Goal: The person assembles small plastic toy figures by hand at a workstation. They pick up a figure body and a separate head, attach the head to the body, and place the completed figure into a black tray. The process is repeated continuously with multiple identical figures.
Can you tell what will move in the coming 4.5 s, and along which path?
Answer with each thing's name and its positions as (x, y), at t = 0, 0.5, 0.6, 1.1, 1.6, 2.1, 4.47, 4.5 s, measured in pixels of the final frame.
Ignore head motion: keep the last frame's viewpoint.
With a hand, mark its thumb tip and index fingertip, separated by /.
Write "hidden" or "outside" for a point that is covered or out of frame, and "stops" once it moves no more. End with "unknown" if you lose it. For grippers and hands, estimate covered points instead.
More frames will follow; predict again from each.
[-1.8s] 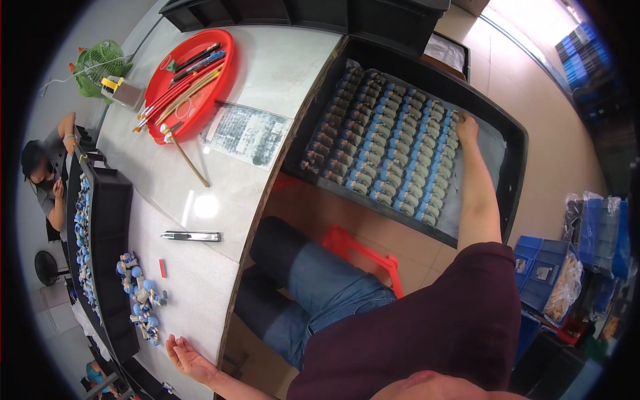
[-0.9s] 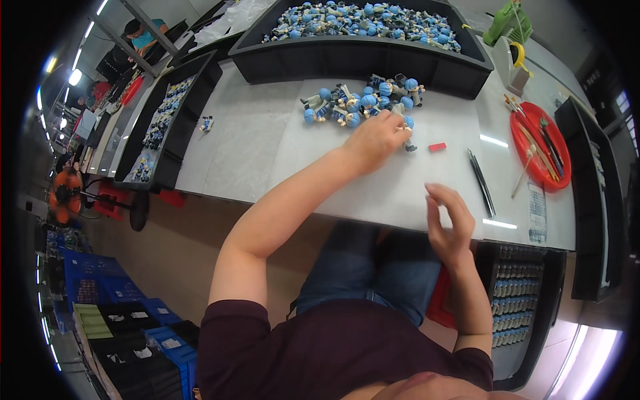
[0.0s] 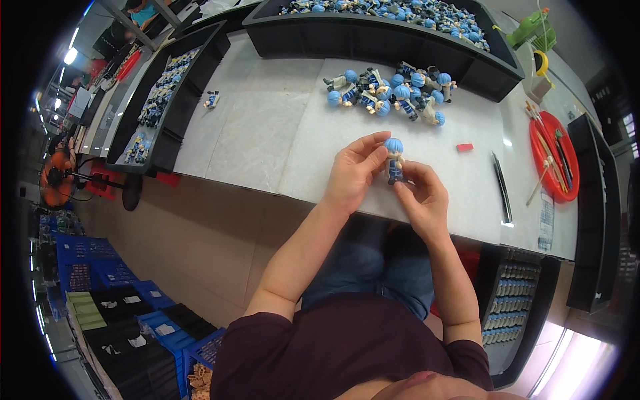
left hand: (383, 149)/(389, 134) (384, 153)/(387, 136) (385, 153)/(388, 136) (382, 149)/(388, 136) (384, 150)/(390, 135) (382, 148)/(390, 137) (386, 163)/(390, 146) (386, 164)/(390, 145)
right hand: (398, 184)/(402, 162) (405, 180)/(404, 165) (405, 180)/(404, 164) (396, 185)/(405, 162) (398, 184)/(408, 160) (396, 186)/(411, 159) (402, 189)/(422, 161) (401, 189)/(422, 161)

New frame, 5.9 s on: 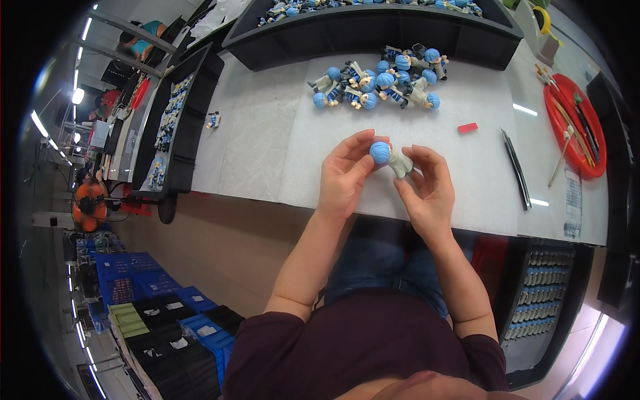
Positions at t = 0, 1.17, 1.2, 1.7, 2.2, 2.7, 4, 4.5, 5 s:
blue-haired toy figure: (392, 159) (570, 263) (574, 277) (503, 351) (482, 348) (485, 348) (485, 348) hidden hidden
left hand: (373, 156)/(372, 131) (332, 146)/(341, 125) (330, 145)/(338, 125) (328, 132)/(333, 115) (332, 133)/(339, 118) (332, 134)/(342, 122) (333, 136)/(342, 124) (349, 151)/(353, 138) (410, 117)/(424, 103)
right hand: (398, 182)/(413, 149) (556, 264)/(566, 264) (566, 277)/(573, 278) (497, 357)/(502, 356) (477, 353)/(482, 351) (493, 345)/(498, 336) (529, 332)/(530, 329) (554, 309)/(563, 304) (481, 204)/(481, 195)

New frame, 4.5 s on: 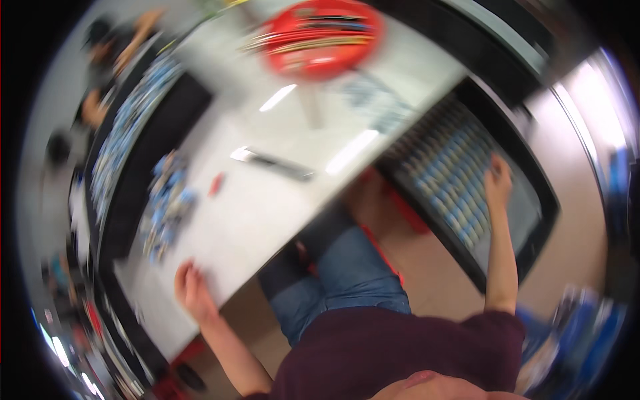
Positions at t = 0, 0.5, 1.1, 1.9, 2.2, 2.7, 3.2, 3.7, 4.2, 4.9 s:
blue-haired toy figure: hidden (175, 205) (184, 250) (203, 262) stops
left hand: (190, 272)/(185, 262) (185, 225)/(178, 211) (172, 249)/(172, 229) (184, 265)/(186, 248) (186, 267)/(186, 249) (183, 268)/(184, 252) (186, 265)/(187, 251) (192, 267)/(188, 252) (190, 267)/(187, 251) (193, 271)/(179, 252)
right hand: (491, 171)/(495, 159) (254, 236)/(236, 238) (206, 243)/(201, 233) (215, 264)/(208, 256) (213, 265)/(207, 258) (213, 275)/(204, 259) (212, 284)/(202, 260) (210, 279)/(202, 257) (212, 278)/(200, 259) (214, 271)/(202, 243)

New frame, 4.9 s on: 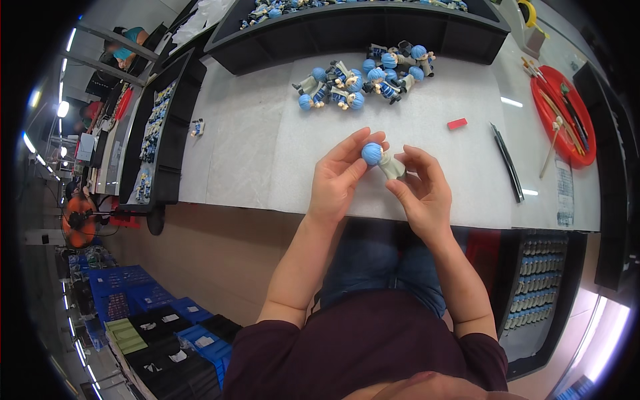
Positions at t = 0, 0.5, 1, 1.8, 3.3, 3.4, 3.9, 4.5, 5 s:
blue-haired toy figure: (383, 160) (380, 167) (553, 299) (485, 337) hidden hidden hidden hidden hidden
blue-haired toy figure: (383, 84) hidden hidden hidden (386, 152) stops
left hand: (367, 160)/(367, 129) (368, 177)/(373, 149) (333, 146)/(344, 131) (330, 139)/(341, 127) (369, 153)/(372, 128) (366, 149)/(373, 129) (364, 152)/(372, 134) (362, 148)/(369, 134) (366, 155)/(369, 136)
right hand: (389, 182)/(406, 148) (388, 181)/(394, 163) (549, 304)/(557, 301) (483, 340)/(487, 339) (399, 164)/(395, 152) (397, 168)/(393, 156) (396, 171)/(391, 160) (391, 179)/(391, 160) (395, 177)/(396, 148)

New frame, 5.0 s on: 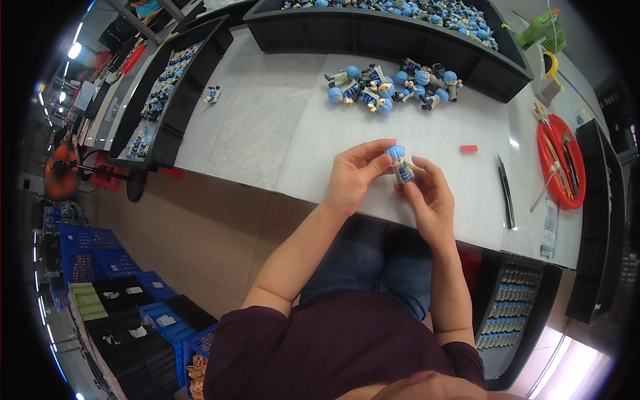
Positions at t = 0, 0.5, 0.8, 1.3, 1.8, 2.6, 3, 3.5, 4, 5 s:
blue-haired toy figure: (401, 165) (400, 165) (400, 167) (401, 165) (398, 168) (398, 165) (400, 162) (401, 168) (396, 167) (503, 349)
left hand: (387, 158)/(392, 142) (382, 150)/(394, 138) (382, 151)/(395, 140) (392, 167)/(396, 141) (387, 165)/(391, 145) (387, 162)/(392, 141) (385, 156)/(388, 135) (387, 161)/(390, 139) (385, 164)/(385, 131) (353, 142)/(362, 128)
right hand: (409, 184)/(414, 158) (402, 187)/(413, 162) (401, 190)/(410, 166) (408, 184)/(411, 161) (407, 189)/(419, 162) (410, 183)/(414, 164) (418, 176)/(415, 161) (411, 187)/(426, 161) (413, 188)/(425, 159) (500, 349)/(508, 347)

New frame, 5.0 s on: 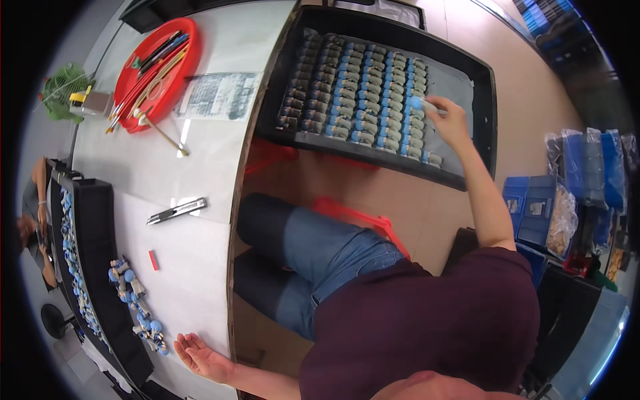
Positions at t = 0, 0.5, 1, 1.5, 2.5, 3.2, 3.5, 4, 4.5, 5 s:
blue-haired toy figure: (423, 105) (434, 150) hidden hidden hidden hidden hidden hidden hidden hidden
blue-haired toy figure: hidden hidden hidden (142, 326) (184, 312) (184, 314) (188, 313) stops
left hand: (186, 351)/(175, 340) (183, 346)/(174, 336) (200, 337)/(189, 331) (145, 337)/(132, 329) (177, 335)/(169, 322) (178, 338)/(168, 325) (179, 332)/(170, 318) stops
right hand: (423, 111)/(422, 97) (438, 155)/(439, 147) (427, 121)/(425, 111) (196, 300)/(181, 306) (196, 323)/(181, 314) (194, 325)/(179, 313) (200, 331)/(181, 318) (200, 333)/(182, 319) (191, 325)/(180, 315) (181, 314)/(183, 313)

